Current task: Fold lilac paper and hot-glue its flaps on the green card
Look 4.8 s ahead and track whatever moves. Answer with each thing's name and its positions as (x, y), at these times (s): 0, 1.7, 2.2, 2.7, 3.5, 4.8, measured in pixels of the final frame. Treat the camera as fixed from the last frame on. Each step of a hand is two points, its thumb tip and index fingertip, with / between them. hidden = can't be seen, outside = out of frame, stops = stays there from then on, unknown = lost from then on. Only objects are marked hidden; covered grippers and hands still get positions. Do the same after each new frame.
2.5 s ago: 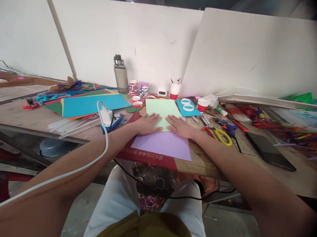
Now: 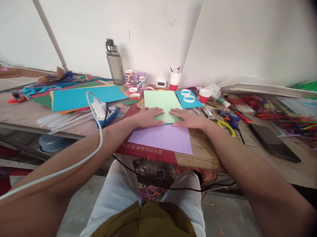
blue hot glue gun: (230, 119) (226, 109) (196, 120) (190, 120) (187, 121) (183, 121)
right hand: (172, 125)/(169, 112) (220, 124)/(223, 117) (198, 130)/(197, 126) (194, 129)/(192, 123) (191, 131)/(190, 128) (188, 131)/(184, 124)

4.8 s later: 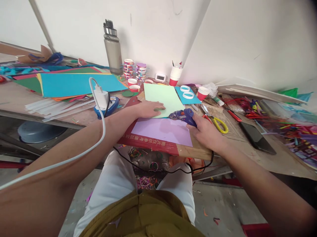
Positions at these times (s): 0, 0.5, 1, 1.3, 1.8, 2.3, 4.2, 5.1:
blue hot glue gun: (185, 116) (178, 116) (174, 116) (171, 116) (165, 117) (165, 117) (222, 113) (222, 115)
left hand: (161, 113)/(165, 109) (161, 114)/(165, 108) (161, 112)/(165, 108) (159, 111)/(164, 108) (157, 111)/(164, 109) (157, 111)/(165, 109) (165, 115)/(165, 106) (165, 119)/(162, 104)
right hand: (188, 125)/(184, 118) (180, 125)/(179, 117) (177, 125)/(175, 118) (175, 125)/(172, 119) (171, 126)/(169, 122) (171, 126)/(169, 123) (222, 113)/(226, 112) (163, 110)/(163, 102)

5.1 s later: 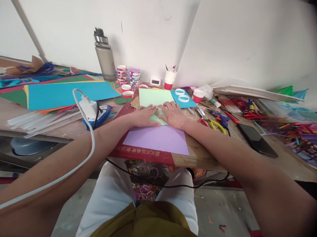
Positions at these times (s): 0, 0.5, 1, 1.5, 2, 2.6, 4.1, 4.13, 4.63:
left hand: (161, 125)/(158, 109) (159, 126)/(153, 108) (147, 94)/(148, 100) (140, 83)/(144, 84) (153, 78)/(158, 86) (170, 122)/(163, 109) (145, 101)/(139, 98) stops
right hand: (159, 116)/(158, 108) (152, 110)/(154, 104) (157, 99)/(157, 96) (137, 111)/(137, 107) (151, 100)/(147, 98) (174, 101)/(170, 99) (172, 115)/(179, 111) (172, 115)/(179, 111) (172, 112)/(175, 111)

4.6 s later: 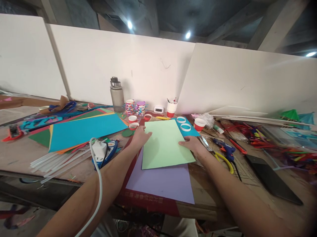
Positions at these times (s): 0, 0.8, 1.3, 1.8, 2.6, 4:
light green card backed with blue card: (164, 143) (166, 131) (167, 108) (170, 116) (171, 123) (176, 130)
left hand: (150, 132)/(146, 128) (145, 117)/(146, 118) (141, 108)/(141, 112) unknown
right hand: (177, 143)/(180, 141) (187, 132)/(179, 128) (192, 128)/(187, 127) (194, 127)/(193, 118) (195, 129)/(192, 129) (199, 131)/(190, 132)

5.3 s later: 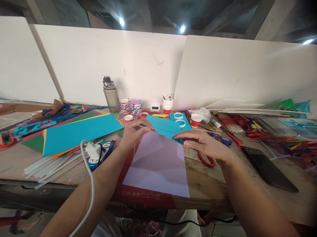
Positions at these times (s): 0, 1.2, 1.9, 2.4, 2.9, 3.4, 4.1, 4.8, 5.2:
light green card backed with blue card: (166, 128) (164, 125) (160, 116) (165, 124) (162, 125) (163, 129) (157, 129) stops
left hand: (152, 128)/(152, 131) (138, 110)/(145, 117) (145, 117)/(146, 115) (151, 122)/(152, 123) (151, 122)/(149, 121) (151, 128)/(144, 132) (167, 144)/(166, 143) (165, 143)/(163, 146) (165, 141)/(162, 145)
right hand: (183, 144)/(174, 139) (191, 134)/(181, 127) (183, 133)/(177, 135) (179, 133)/(177, 137) (179, 132)/(180, 135) (174, 136)/(178, 138) (169, 143)/(169, 141) (220, 136)/(222, 136) (222, 144)/(225, 141)

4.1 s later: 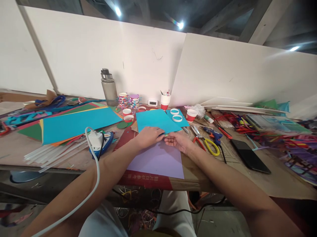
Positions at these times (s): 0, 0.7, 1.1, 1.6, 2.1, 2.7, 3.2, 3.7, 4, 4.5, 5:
light green card backed with blue card: (155, 122) (154, 123) (154, 123) (153, 123) stops
blue hot glue gun: (214, 134) (214, 134) (212, 135) (206, 133) (182, 138) (179, 138) (176, 139) (178, 139) (172, 142) (180, 140) (182, 139)
right hand: (166, 135)/(166, 133) (212, 130)/(213, 130) (213, 137)/(216, 135) (201, 138)/(202, 135) (186, 141)/(184, 134) (182, 142)/(181, 136) (179, 141)/(179, 137) (180, 141)/(181, 137) (176, 143)/(176, 139) (183, 140)/(183, 136) (185, 139)/(186, 131)

